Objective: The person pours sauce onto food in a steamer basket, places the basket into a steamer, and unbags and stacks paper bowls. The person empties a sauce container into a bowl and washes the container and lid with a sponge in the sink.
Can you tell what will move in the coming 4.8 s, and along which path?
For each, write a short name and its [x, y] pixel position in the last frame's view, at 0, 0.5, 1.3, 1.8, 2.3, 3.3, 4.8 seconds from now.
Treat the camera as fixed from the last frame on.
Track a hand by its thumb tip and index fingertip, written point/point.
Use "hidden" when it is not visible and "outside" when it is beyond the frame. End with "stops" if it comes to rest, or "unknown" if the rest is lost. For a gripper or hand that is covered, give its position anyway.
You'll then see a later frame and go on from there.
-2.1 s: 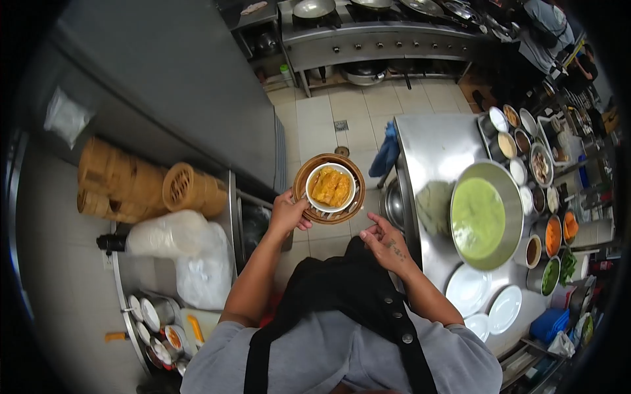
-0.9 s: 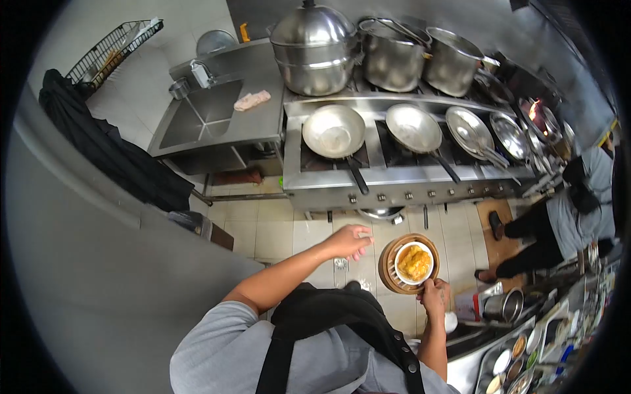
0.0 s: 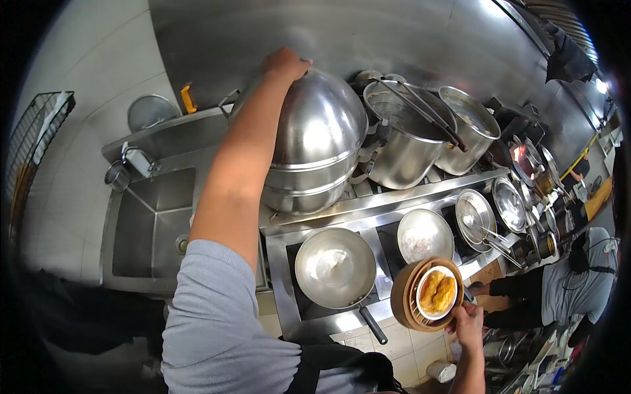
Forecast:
bamboo steamer basket with dish of food: [428, 294] [383, 156] [322, 136] [299, 125] hidden hidden hidden
domed steel steamer lid: [308, 116] [280, 86] [246, 92] [273, 92] [310, 117] hidden hidden
left hand: [309, 62]/[292, 62] [242, 30]/[233, 40] [199, 33]/[199, 48] [232, 29]/[223, 39] [300, 58]/[289, 67] outside outside
right hand: [456, 307]/[450, 314] [433, 164]/[430, 180] [339, 139]/[339, 141] [339, 110]/[350, 109] [428, 369]/[424, 371] outside outside

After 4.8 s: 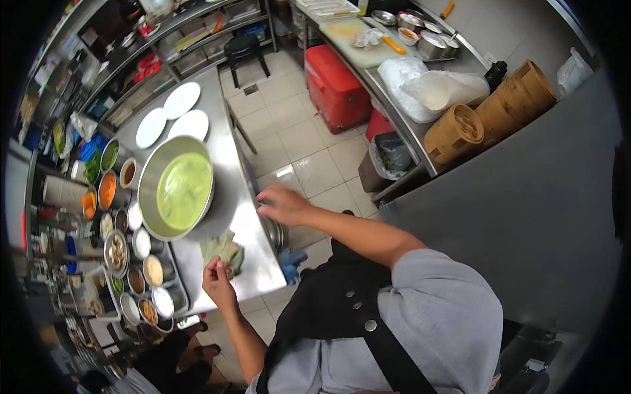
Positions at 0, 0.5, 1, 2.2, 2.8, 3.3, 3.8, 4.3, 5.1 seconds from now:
stack of white paper bowls: [452, 90] [459, 76] [456, 65] [259, 19] outside [200, 5] [171, 15] [155, 30] [89, 75]
clear plastic sleeve bag: [444, 91] [449, 79] [466, 70] [260, 20] outside [199, 5] [174, 12] [156, 29] [89, 76]
left hand: [219, 261]/[219, 258] [368, 103]/[368, 112] [427, 54]/[451, 79] [249, 25]/[267, 23] [254, 5]/[242, 7] [202, 12]/[199, 19] [151, 16]/[157, 15] [146, 25]/[145, 25] [81, 75]/[79, 79]
right hand: [261, 213]/[261, 200] [451, 76]/[454, 79] [491, 57]/[486, 55] [295, 18]/[295, 22] outside outside [168, 5]/[168, 12] [152, 28]/[152, 29] [77, 77]/[79, 79]

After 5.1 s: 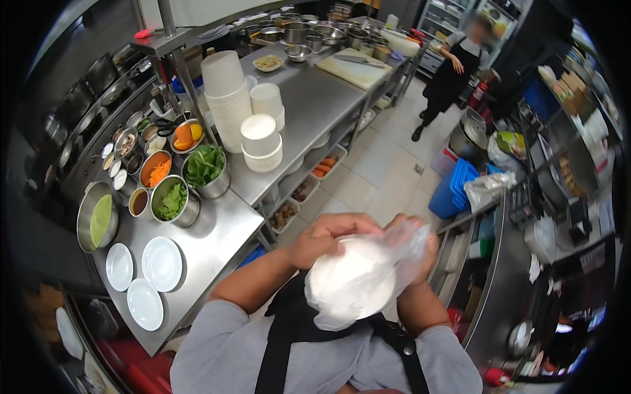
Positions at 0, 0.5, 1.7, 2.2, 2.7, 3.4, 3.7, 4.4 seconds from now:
stack of white paper bowls: [353, 278] [392, 25] [333, 2] [342, 5] [324, 16] [319, 20] [312, 30] [290, 57]
clear plastic sleeve bag: [370, 274] [403, 12] outside outside [332, 11] [327, 24] [321, 35] [317, 98]
left hand: [347, 252]/[380, 236] outside outside outside [315, 2]/[307, 5] [292, 9]/[289, 9] [306, 28]/[294, 25] [311, 101]/[299, 97]
right hand: [420, 230]/[400, 234] outside outside outside [344, 17]/[356, 19] [336, 20]/[327, 5] [330, 43]/[324, 23] [322, 98]/[317, 77]

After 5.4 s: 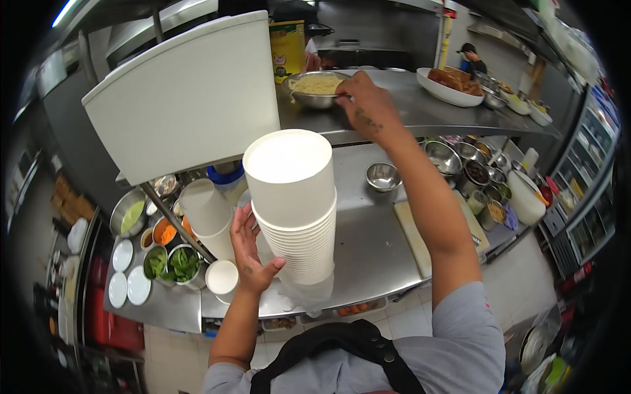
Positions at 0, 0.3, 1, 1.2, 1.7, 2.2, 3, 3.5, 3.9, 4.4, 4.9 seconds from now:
stack of white paper bowls: [296, 209] [290, 213] [296, 214] [299, 212] [304, 260] [304, 260] [304, 260] [301, 247] [304, 250] [300, 262] [294, 314]
short stack of white paper bowls: hidden hidden hidden hidden [286, 192] [357, 91] [303, 63] [297, 103] stops
steel bowl of noodles: [319, 90] [373, 85] [395, 87] stops
left hand: [287, 262]/[240, 207] [308, 260]/[255, 211] [299, 270]/[262, 211] [299, 271]/[260, 211] [294, 265]/[244, 197] [349, 175]/[277, 103] [283, 263]/[246, 226] [308, 286]/[271, 245] [313, 300]/[291, 263] [309, 293]/[284, 252] [307, 288]/[280, 244]
right hand: [342, 101]/[341, 93] [393, 92]/[393, 87] [316, 275]/[324, 190] [306, 273]/[324, 193] [298, 266]/[316, 181] [346, 183]/[386, 91] [291, 97]/[330, 60] [328, 258]/[346, 191] [320, 296]/[320, 252] [316, 295]/[318, 239] [313, 290]/[317, 232]

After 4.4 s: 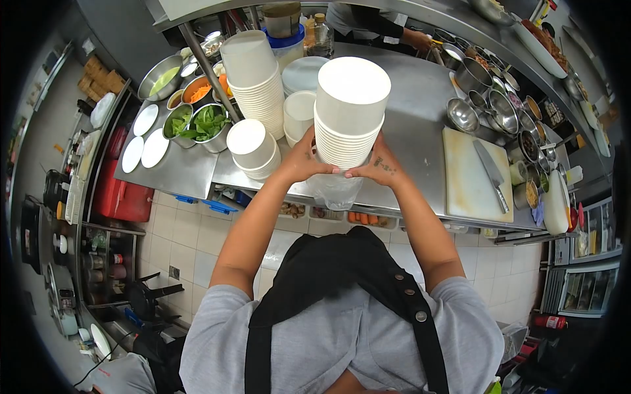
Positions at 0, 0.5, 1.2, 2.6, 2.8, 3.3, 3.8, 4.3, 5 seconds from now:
stack of white paper bowls: [349, 118] [329, 168] [329, 168] [339, 149] [338, 154] [341, 149] [341, 152] [338, 151] [338, 163]
short stack of white paper bowls: hidden [359, 97] [481, 13] hidden hidden hidden hidden outside outside
left hand: [339, 171]/[325, 120] [340, 163]/[324, 107] [428, 92]/[381, 2] [345, 183]/[312, 145] [335, 193]/[312, 159] [341, 177]/[308, 135] [337, 190]/[319, 152] [338, 190]/[321, 154] [350, 158]/[336, 138]
right hand: [346, 176]/[367, 117] [346, 167]/[369, 107] [440, 100]/[476, 41] [333, 186]/[355, 146] [339, 194]/[353, 158] [342, 176]/[362, 132] [334, 180]/[357, 123] [332, 174]/[370, 129] [489, 141]/[499, 118]

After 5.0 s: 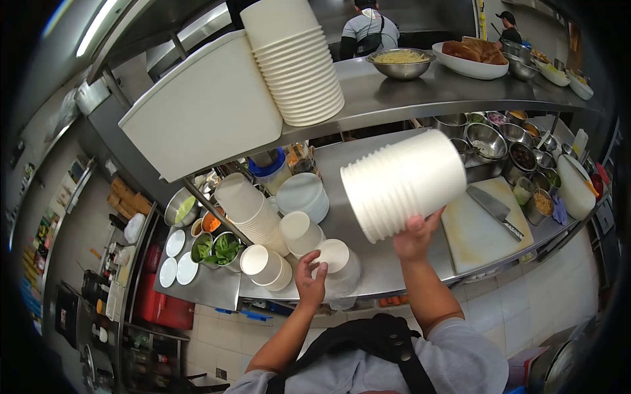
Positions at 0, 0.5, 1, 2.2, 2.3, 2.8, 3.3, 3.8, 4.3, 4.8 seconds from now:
stack of white paper bowls: [337, 266] [337, 266] [337, 266] [337, 266] [337, 266] [337, 266] [341, 261] [355, 252] [369, 249] hidden
clear plastic sleeve bag: [341, 293] [341, 293] [341, 293] [341, 293] [341, 293] [341, 293] [340, 291] [329, 274] [304, 279] [311, 276]
short stack of white paper bowls: [404, 184] outside outside outside outside hidden hidden hidden hidden hidden
left hand: [328, 265]/[314, 252] [316, 249]/[309, 240] [282, 308]/[277, 307] [301, 314]/[297, 312] [303, 312]/[299, 310] [327, 289]/[298, 267] [338, 286]/[312, 261] [292, 265]/[301, 264] [226, 283]/[237, 278] [209, 327]/[225, 296]
right hand: [414, 221]/[440, 181] outside outside [281, 6]/outside [288, 10]/outside [327, 261]/[335, 211] [335, 269]/[349, 245] [369, 241]/[364, 236] [395, 238]/[379, 234] unknown

